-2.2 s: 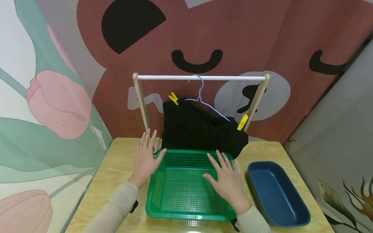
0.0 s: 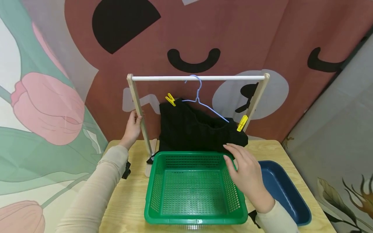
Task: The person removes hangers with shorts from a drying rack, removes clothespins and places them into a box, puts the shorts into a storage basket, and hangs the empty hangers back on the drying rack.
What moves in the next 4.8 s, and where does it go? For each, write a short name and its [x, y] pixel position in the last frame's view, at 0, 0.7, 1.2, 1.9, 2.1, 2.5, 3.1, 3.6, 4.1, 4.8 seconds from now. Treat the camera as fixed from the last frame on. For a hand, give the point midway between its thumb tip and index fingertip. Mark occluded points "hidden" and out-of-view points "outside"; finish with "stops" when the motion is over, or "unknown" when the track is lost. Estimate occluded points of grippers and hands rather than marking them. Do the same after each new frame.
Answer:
light blue wire hanger: [198, 100] [198, 100] [198, 100] [198, 103] [199, 103] [202, 96] [202, 95] [202, 108] [201, 121] [203, 123]
black shorts: [199, 132] [199, 132] [199, 132] [201, 134] [201, 134] [202, 131] [203, 131] [203, 139] [203, 148] [204, 150]
yellow clothespin: [242, 123] [242, 123] [242, 123] [246, 123] [248, 121] [254, 115] [259, 112] [261, 123] [258, 134] [258, 137]
yellow clothespin: [171, 100] [171, 100] [171, 100] [169, 104] [169, 106] [170, 102] [167, 103] [164, 117] [163, 130] [165, 130]
left hand: [142, 112] [142, 114] [141, 115] [142, 115] [141, 115] [142, 115] [142, 115] [142, 116] [141, 116] [135, 120]
right hand: [225, 151] [255, 136] [245, 136] [248, 133] [249, 131] [254, 125] [260, 123] [263, 134] [261, 142] [261, 148]

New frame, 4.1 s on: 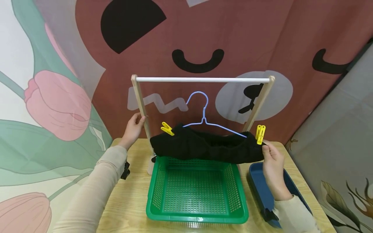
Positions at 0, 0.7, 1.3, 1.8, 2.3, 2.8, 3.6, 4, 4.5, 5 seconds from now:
light blue wire hanger: [204, 120] [206, 122] [205, 121] [202, 125] [200, 126] [195, 127] [193, 127] [193, 128] [193, 130] [194, 135]
black shorts: [206, 147] [207, 149] [205, 149] [203, 150] [202, 151] [200, 152] [200, 151] [200, 152] [200, 154] [200, 156]
yellow clothespin: [260, 135] [261, 137] [257, 136] [255, 137] [252, 136] [246, 135] [243, 132] [242, 133] [243, 136] [242, 141]
yellow clothespin: [167, 129] [169, 129] [168, 128] [165, 133] [163, 137] [158, 137] [156, 139] [156, 139] [156, 140] [157, 143]
left hand: [145, 114] [139, 118] [156, 131] [165, 140] [164, 145] [159, 143] [157, 145] [156, 145] [156, 146] [157, 148]
right hand: [263, 143] [263, 149] [260, 147] [258, 147] [257, 146] [251, 143] [254, 131] [248, 124] [241, 132] [243, 139]

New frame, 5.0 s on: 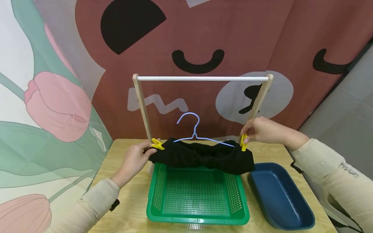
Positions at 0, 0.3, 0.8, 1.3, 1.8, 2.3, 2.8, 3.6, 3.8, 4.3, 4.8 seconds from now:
yellow clothespin: [243, 142] [243, 141] [243, 136] [253, 137] [267, 145] [276, 158] [274, 177] [271, 188] stops
right hand: [244, 140] [244, 139] [246, 136] [257, 136] [268, 143] [276, 156] [274, 175] [271, 186] [271, 187] [269, 188] [272, 181]

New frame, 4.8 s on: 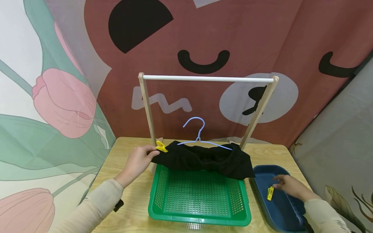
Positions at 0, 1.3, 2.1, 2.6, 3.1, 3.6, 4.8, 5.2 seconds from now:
right hand: [274, 184] [267, 166] [252, 158] [236, 156] [215, 156] [195, 154] [161, 147] [158, 149]

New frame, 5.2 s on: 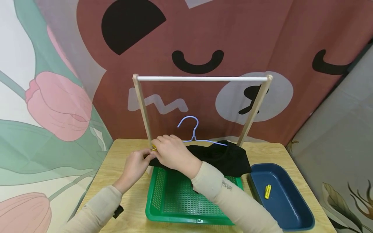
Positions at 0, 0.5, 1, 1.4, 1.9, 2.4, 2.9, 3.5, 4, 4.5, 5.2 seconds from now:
yellow clothespin: [155, 148] [154, 148] [153, 148] [153, 150] [152, 153] [160, 161] [173, 170] [188, 178] [203, 181] [218, 185] [241, 183]
right hand: [154, 150] [156, 151] [155, 152] [155, 150] [156, 155] [159, 165] [170, 170] [184, 176] [200, 180] [214, 184] [239, 184]

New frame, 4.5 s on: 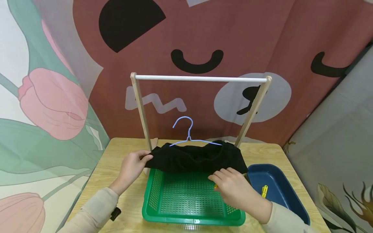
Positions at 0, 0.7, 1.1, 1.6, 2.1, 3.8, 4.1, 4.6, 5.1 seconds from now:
light blue wire hanger: [189, 138] [188, 138] [188, 139] [187, 138] [183, 133] stops
yellow clothespin: [216, 186] [239, 184] [249, 178] [262, 180] [272, 187] [274, 207] stops
right hand: [212, 185] [237, 185] [248, 180] [260, 185] [271, 191] [274, 203] [274, 194] [267, 171] [254, 155]

